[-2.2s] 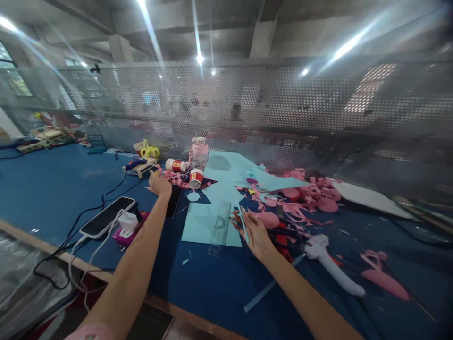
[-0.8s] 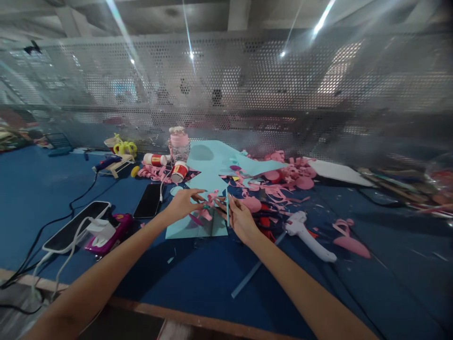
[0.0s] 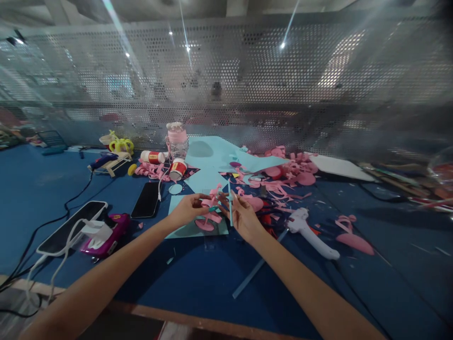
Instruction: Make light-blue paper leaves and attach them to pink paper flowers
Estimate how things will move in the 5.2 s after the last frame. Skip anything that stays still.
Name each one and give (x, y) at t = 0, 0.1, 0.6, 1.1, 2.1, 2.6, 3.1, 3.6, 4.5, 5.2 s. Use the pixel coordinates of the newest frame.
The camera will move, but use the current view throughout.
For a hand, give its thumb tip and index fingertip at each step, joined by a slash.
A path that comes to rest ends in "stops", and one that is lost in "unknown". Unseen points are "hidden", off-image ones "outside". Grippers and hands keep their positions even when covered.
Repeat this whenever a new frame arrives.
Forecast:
light-blue paper strip: (231, 205) (231, 204) (229, 207) (230, 202) (236, 204) (242, 200) (238, 200) (232, 195) (234, 200) (248, 199)
pink figure with magenta base: (210, 211) (210, 208) (207, 206) (210, 211) (219, 223) (218, 223) (209, 201) (201, 199) (193, 203) (193, 203)
pink figure with yellow-bottomed pink base: hidden hidden hidden hidden hidden hidden hidden hidden (145, 170) (205, 146)
left hand: (212, 209)/(212, 200) (211, 208)/(210, 198) (209, 204)/(206, 196) (213, 209)/(210, 202) (224, 224)/(222, 216) (222, 222)/(219, 214) (211, 203)/(208, 195) (194, 192)/(192, 184) (159, 170)/(161, 168) (198, 163)/(207, 161)
right hand: (233, 198)/(231, 195) (233, 198)/(231, 195) (230, 198)/(228, 198) (232, 196)/(230, 191) (232, 196)/(233, 192) (243, 190)/(241, 190) (237, 191)/(236, 192) (232, 194)/(231, 193) (232, 195)/(232, 195) (247, 187)/(246, 190)

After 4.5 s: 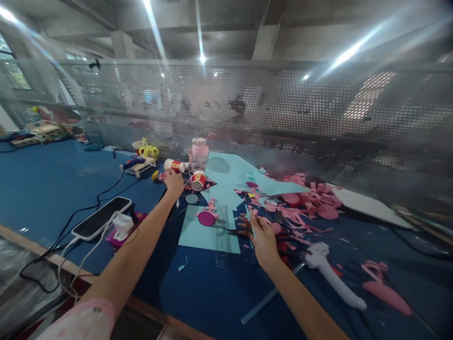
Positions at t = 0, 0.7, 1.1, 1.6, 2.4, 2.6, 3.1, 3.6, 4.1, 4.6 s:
light-blue paper strip: (250, 220) (265, 223) (263, 222) (256, 215) (253, 219) (253, 219) (254, 220) (250, 211) (246, 209) (235, 214)
pink figure with yellow-bottomed pink base: (168, 177) (229, 165) (230, 181) (240, 211) (240, 211) (240, 211) (240, 211) (240, 211) (240, 211) hidden
pink figure with pink base: hidden (229, 186) (227, 194) (235, 176) (210, 183) (208, 184) (206, 186) (203, 193) (204, 198) (204, 198)
left hand: (180, 178)/(182, 177) (220, 179)/(228, 178) (221, 182)/(229, 174) (220, 166)/(208, 155) (212, 174)/(209, 163) (210, 176)/(207, 167) (208, 177)/(205, 170) (217, 184)/(217, 176) (179, 176)/(182, 173) (178, 171)/(180, 171)
right hand: (249, 215)/(248, 215) (265, 210)/(263, 212) (263, 212)/(261, 212) (257, 215)/(256, 214) (254, 214)/(253, 214) (254, 214)/(253, 214) (254, 213)/(252, 214) (249, 215)/(249, 214) (243, 218)/(242, 213) (231, 218)/(229, 215)

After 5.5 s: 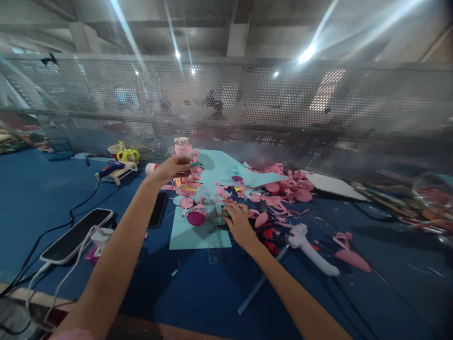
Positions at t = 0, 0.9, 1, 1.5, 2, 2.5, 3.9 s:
light-blue paper strip: hidden (251, 209) (251, 209) (251, 209) (252, 209) (250, 210) (240, 201)
pink figure with yellow-bottomed pink base: hidden (238, 194) (238, 194) (238, 193) (238, 193) (237, 194) (229, 199)
small pink figure with yellow base: (190, 171) (219, 196) (218, 194) (216, 189) (214, 187) (214, 188) (208, 185)
left hand: (193, 166)/(193, 163) (221, 187)/(219, 185) (219, 186)/(216, 183) (214, 180)/(212, 176) (214, 179)/(211, 175) (214, 178)/(210, 177) (211, 174)/(209, 168)
right hand: (222, 214)/(219, 214) (250, 200)/(251, 201) (252, 200)/(253, 201) (253, 200)/(253, 200) (252, 200)/(253, 201) (250, 201)/(251, 202) (235, 208)/(238, 206)

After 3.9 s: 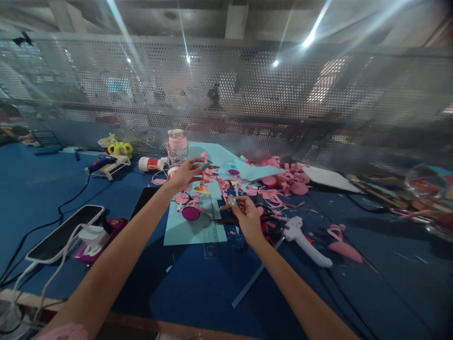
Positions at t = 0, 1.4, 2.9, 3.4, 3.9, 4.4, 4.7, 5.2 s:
light-blue paper strip: (236, 195) (244, 195) (232, 209) (236, 210) (235, 211) (229, 211) (226, 212) (235, 216)
pink figure with yellow-bottomed pink base: (225, 194) (230, 187) (218, 194) (223, 192) (216, 195) (210, 184) (212, 182) (224, 182)
small pink figure with yellow base: (203, 179) (204, 189) (208, 199) stops
left hand: (207, 168)/(205, 162) (207, 164)/(208, 160) (211, 169)/(211, 160) (211, 166)/(221, 164) (223, 187)/(226, 175) (215, 170)/(211, 165) (219, 167)/(212, 164) (230, 180)/(226, 170)

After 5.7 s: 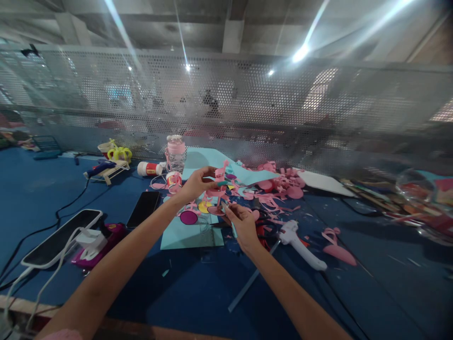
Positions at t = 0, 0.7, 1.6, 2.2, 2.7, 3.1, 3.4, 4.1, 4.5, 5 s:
light-blue paper strip: (231, 221) (233, 221) (241, 217) (242, 211) (246, 212) (246, 208) (254, 206) (257, 197) (259, 201) (257, 201)
pink figure with magenta base: (189, 214) (189, 214) (195, 186) (200, 165) (203, 162) (221, 168) (226, 174) (226, 177) (233, 187) (239, 205)
pink figure with yellow-bottomed pink base: (219, 187) (226, 190) (231, 188) (234, 184) (241, 186) (240, 183) (245, 179) (244, 180) (238, 201) (238, 201)
left hand: (222, 184)/(221, 173) (203, 173)/(203, 164) unknown
right hand: (225, 208)/(226, 207) (228, 206)/(230, 206) (238, 200)/(239, 203) (244, 198)/(243, 200) (245, 196)/(245, 199) (247, 197)/(245, 198) (254, 195)/(252, 195) (254, 195)/(255, 198) (259, 192)/(259, 192) (260, 192)/(261, 190)

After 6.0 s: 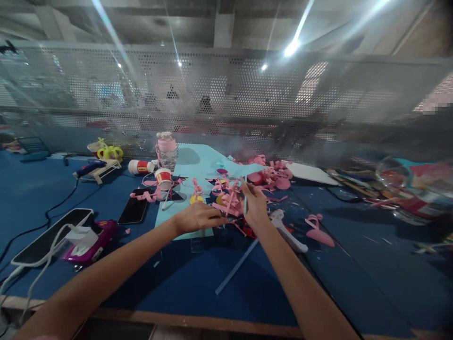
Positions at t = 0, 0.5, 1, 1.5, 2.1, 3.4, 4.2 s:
light-blue paper strip: (246, 195) (217, 208) (214, 196) (197, 206) (203, 202) (214, 200) (225, 191)
pink figure with magenta base: (228, 202) (199, 204) (199, 203) (200, 224) (193, 214) (194, 213) (188, 212)
left hand: (217, 221)/(226, 220) (185, 226)/(197, 222) (188, 234)/(198, 232) (187, 243)/(200, 241) (192, 226)/(188, 205) (190, 226)/(190, 206) (187, 222)/(185, 203)
right hand: (243, 184)/(244, 185) (211, 205)/(212, 205) (209, 198)/(208, 199) (202, 205)/(203, 195) (206, 202)/(207, 199) (214, 196)/(213, 199) (224, 189)/(224, 187)

